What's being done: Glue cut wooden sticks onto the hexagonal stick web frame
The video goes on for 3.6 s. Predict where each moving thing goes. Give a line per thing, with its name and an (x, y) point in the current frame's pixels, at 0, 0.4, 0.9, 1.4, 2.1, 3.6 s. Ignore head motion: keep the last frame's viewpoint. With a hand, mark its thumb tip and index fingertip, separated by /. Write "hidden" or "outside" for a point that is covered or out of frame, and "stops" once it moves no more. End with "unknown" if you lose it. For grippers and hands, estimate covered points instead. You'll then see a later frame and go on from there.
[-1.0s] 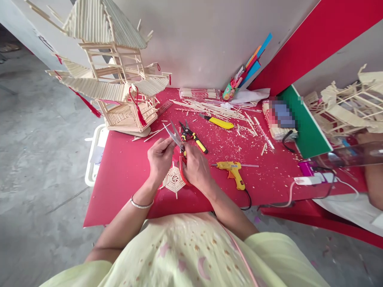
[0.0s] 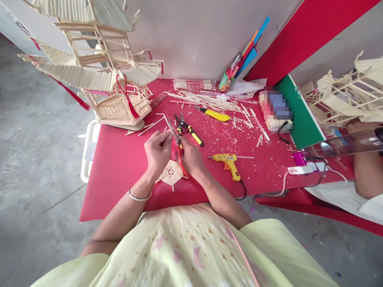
scissors with red and yellow handles: (178, 142) (180, 141) (181, 144) (209, 133) (209, 134) (206, 126)
short wooden stick: (171, 134) (170, 133) (170, 135) (163, 159) (165, 162) (168, 143)
left hand: (172, 136)/(176, 135) (169, 137)/(172, 132) (168, 140)/(170, 136) (158, 162)/(161, 162) (159, 163)/(163, 165) (169, 148)/(166, 147)
right hand: (178, 150)/(176, 146) (180, 150)/(179, 140) (184, 149)/(182, 146) (209, 136)/(215, 128) (178, 159)/(174, 156) (202, 133)/(201, 130)

